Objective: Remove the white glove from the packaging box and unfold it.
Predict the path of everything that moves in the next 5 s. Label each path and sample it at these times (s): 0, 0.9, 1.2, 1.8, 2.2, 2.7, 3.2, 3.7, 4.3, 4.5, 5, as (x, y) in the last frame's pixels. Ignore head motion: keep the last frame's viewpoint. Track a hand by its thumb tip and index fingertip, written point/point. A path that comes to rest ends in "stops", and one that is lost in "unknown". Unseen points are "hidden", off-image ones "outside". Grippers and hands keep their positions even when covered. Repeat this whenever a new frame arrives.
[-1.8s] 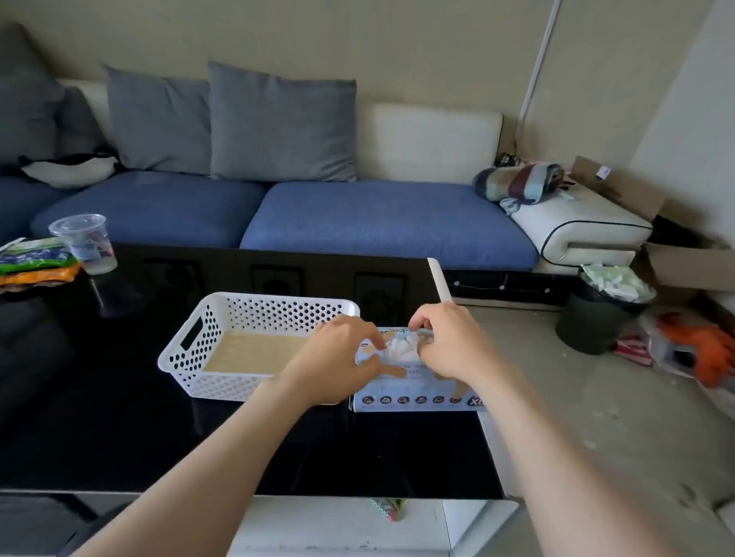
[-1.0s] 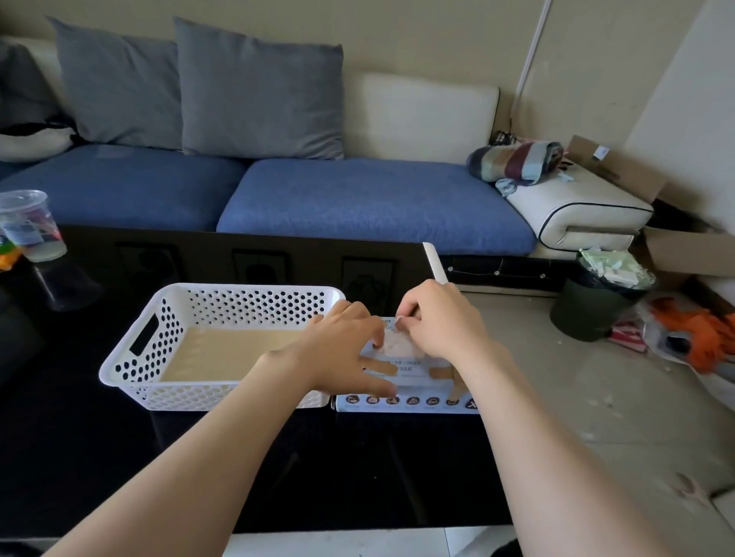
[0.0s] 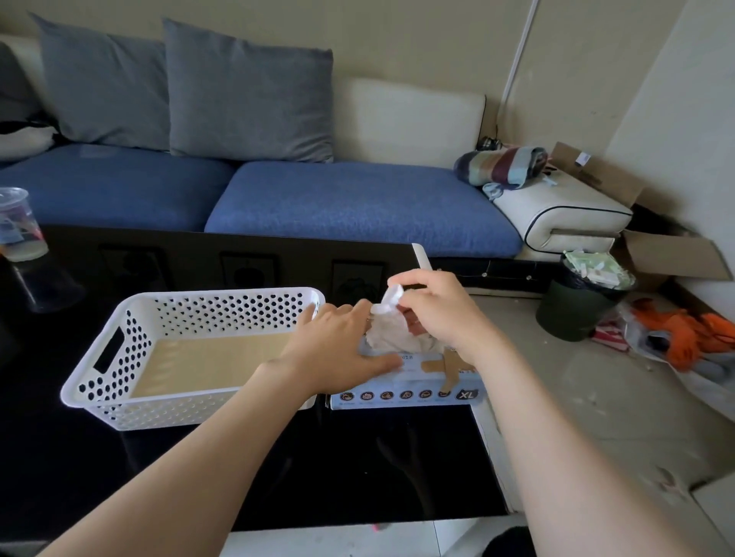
white disposable glove: (393, 325) (395, 323) (403, 317) (406, 316) (398, 324) (396, 324) (394, 325) (404, 316) (432, 281) (475, 234) (392, 272)
left hand: (400, 357)/(370, 329) (396, 301)/(393, 307) (400, 349)/(385, 319) (401, 349)/(385, 311) (394, 310)/(384, 313) (388, 286)/(386, 296) (402, 300)/(390, 287) (407, 371)/(389, 317) (405, 369)/(383, 335) (406, 368)/(392, 331) (358, 276)/(374, 294)
right hand: (404, 294)/(387, 283) (399, 298)/(391, 311) (423, 285)/(413, 302) (435, 268)/(428, 290) (404, 297)/(389, 287) (409, 318)/(393, 329) (391, 323)/(405, 326) (422, 283)/(428, 288) (470, 254)/(463, 250) (504, 230)/(500, 234) (439, 249)/(450, 228)

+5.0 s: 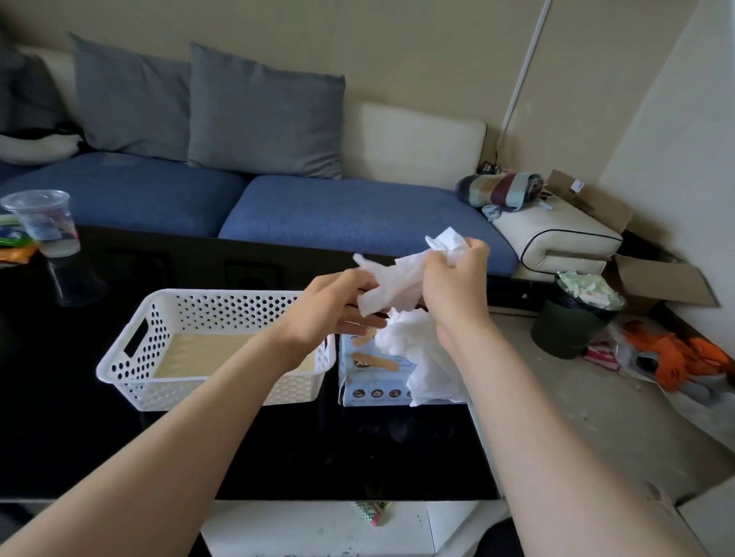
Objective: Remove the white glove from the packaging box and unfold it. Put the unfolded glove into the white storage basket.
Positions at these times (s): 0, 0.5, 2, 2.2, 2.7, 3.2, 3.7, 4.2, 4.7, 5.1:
white disposable glove: (404, 276) (258, 282) (202, 334) (195, 340) (183, 310) (221, 257) (153, 356) (175, 360) (188, 354) (194, 358)
left hand: (375, 278)/(387, 295) (288, 261)/(300, 275) (179, 319)/(188, 316) (178, 343)/(159, 302) (213, 271)/(216, 265) (260, 242)/(265, 243) (158, 327)/(180, 323) (166, 349)/(182, 336) (194, 397)/(197, 347) (196, 397)/(206, 342)
right hand: (444, 259)/(454, 242) (337, 297)/(331, 308) (266, 301)/(257, 300) (258, 315)/(250, 312) (204, 355)/(238, 305) (331, 273)/(327, 258) (207, 366)/(223, 360) (255, 354)/(265, 352) (281, 329)/(272, 330) (286, 363)/(272, 363)

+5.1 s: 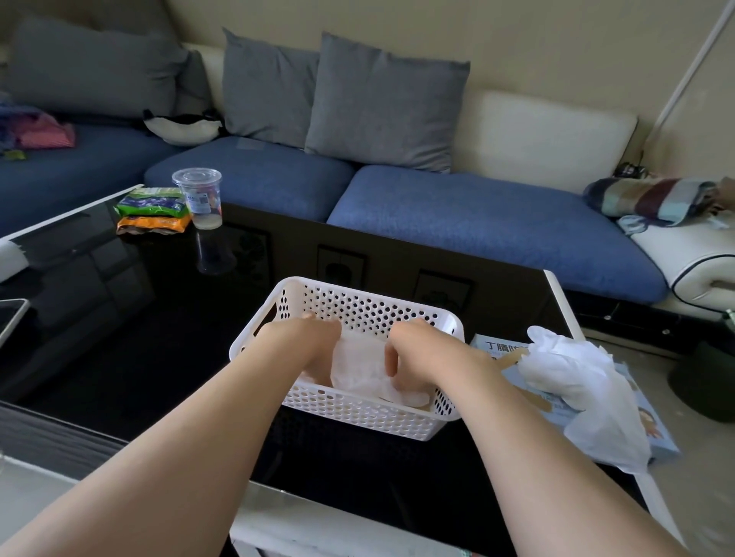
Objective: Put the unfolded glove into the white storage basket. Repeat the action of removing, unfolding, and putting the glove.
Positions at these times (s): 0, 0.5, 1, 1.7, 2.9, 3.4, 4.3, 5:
white disposable glove: (362, 364) (429, 380) (429, 380) (429, 380) (429, 380) hidden hidden hidden
white disposable glove: (597, 396) (597, 396) (597, 396) (589, 358) (494, 310) (478, 345) (407, 337) (402, 344)
left hand: (323, 389)/(331, 332) (469, 378)/(437, 356) (516, 384)/(497, 321) (528, 406)/(515, 371) (459, 274)/(469, 284) (462, 285)/(458, 286) (364, 291)/(370, 276) (336, 322)/(354, 326)
right hand: (414, 372)/(398, 368) (480, 320)/(464, 325) (582, 396)/(602, 333) (615, 333)/(613, 324) (506, 296)/(547, 318) (477, 331)/(473, 325) (422, 315)/(440, 321) (445, 318)/(450, 308)

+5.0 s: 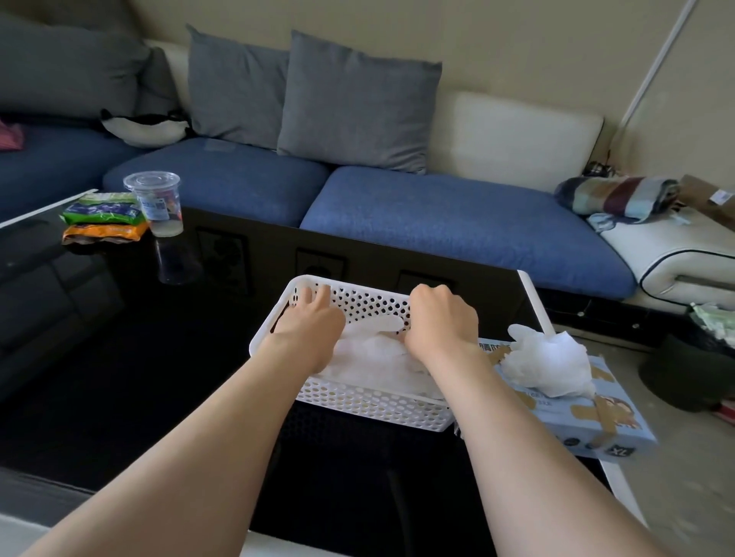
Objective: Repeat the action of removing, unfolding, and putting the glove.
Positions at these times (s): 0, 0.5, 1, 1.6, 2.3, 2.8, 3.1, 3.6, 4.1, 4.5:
white disposable glove: (370, 357) (375, 362) (354, 354) stops
white disposable glove: (549, 363) (549, 363) (549, 363) (567, 369) (589, 360) (655, 298) (577, 294) (495, 331) (490, 365) (487, 381)
left hand: (301, 336)/(321, 339) (362, 381)/(362, 343) (477, 359)/(471, 350) (515, 412)/(503, 358) (523, 409)/(498, 357) (544, 339)/(519, 335) (486, 264)/(510, 311) (407, 283)/(434, 278) (433, 279)/(433, 289) (398, 242)/(427, 285)
right hand: (417, 326)/(420, 316) (407, 387)/(397, 353) (533, 321)/(523, 323) (544, 356)/(557, 360) (566, 300)/(561, 311) (644, 240)/(621, 253) (577, 257)/(564, 258) (498, 304)/(469, 296) (456, 285)/(469, 319) (435, 291)/(430, 299)

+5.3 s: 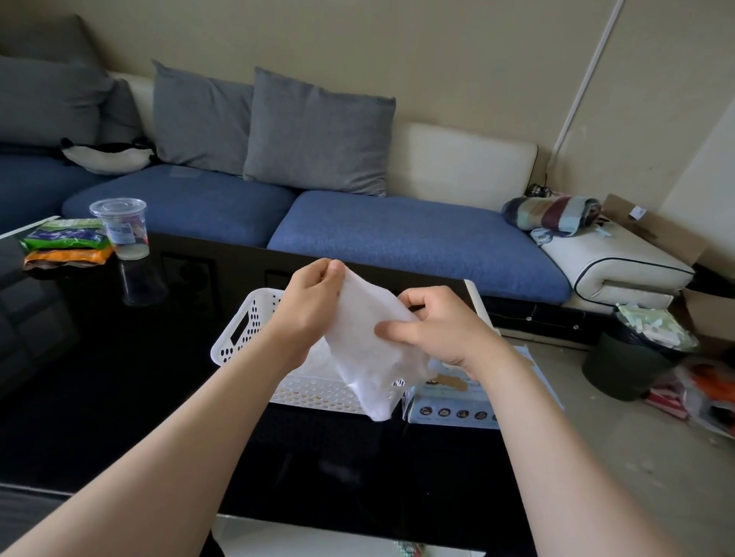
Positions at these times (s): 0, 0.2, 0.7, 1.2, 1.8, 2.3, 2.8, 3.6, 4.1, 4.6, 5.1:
white disposable glove: (371, 340) (383, 346) (335, 348) (306, 344) (343, 352) stops
white disposable glove: (478, 346) (478, 346) (478, 346) (478, 346) (478, 346) (464, 343) (480, 349) (495, 322) (508, 288) (443, 299) (383, 311)
left hand: (339, 261)/(342, 294) (338, 263)/(345, 292) (276, 322)/(302, 302) (258, 341)/(279, 335) (338, 336)/(333, 351) (433, 384)/(410, 364) (457, 389)/(450, 360) (455, 399)/(452, 373) (466, 321)/(456, 334) (409, 291)/(408, 306) (377, 279)/(371, 278)
right hand: (376, 328)/(385, 326) (382, 327)/(392, 330) (377, 320)/(376, 323) (356, 332)/(356, 331) (366, 320)/(352, 308) (471, 343)/(484, 332) (479, 336)/(475, 347) (502, 278)/(501, 305) (529, 249)/(515, 267) (469, 289)/(474, 273) (376, 343)/(388, 278)

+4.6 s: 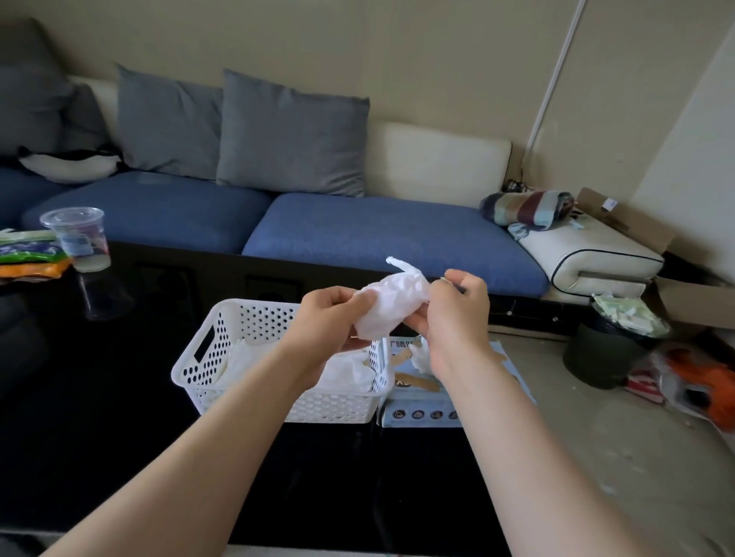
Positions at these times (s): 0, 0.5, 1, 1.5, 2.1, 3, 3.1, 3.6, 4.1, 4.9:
white disposable glove: (392, 301) (333, 317) (335, 338) (337, 332) (325, 353) (270, 356) (269, 359) (277, 362) stops
white disposable glove: (421, 356) (421, 356) (421, 356) (421, 356) (421, 356) (421, 356) (421, 356) (421, 356) (421, 356) (446, 348)
left hand: (372, 293)/(373, 308) (339, 281)/(333, 280) (336, 297)/(342, 274) (314, 247)/(308, 293) (300, 294)/(291, 316) (232, 343)/(259, 348) (232, 348)/(250, 353) (278, 358)/(274, 355) (399, 364)/(383, 355) (427, 395)/(419, 368)
right hand: (434, 288)/(439, 271) (339, 348)/(350, 280) (359, 298)/(345, 318) (350, 311)/(363, 325) (354, 337)/(367, 335) (313, 336)/(316, 330) (321, 338)/(320, 328) (310, 368)/(309, 343) (425, 336)/(431, 313) (445, 317)/(435, 326)

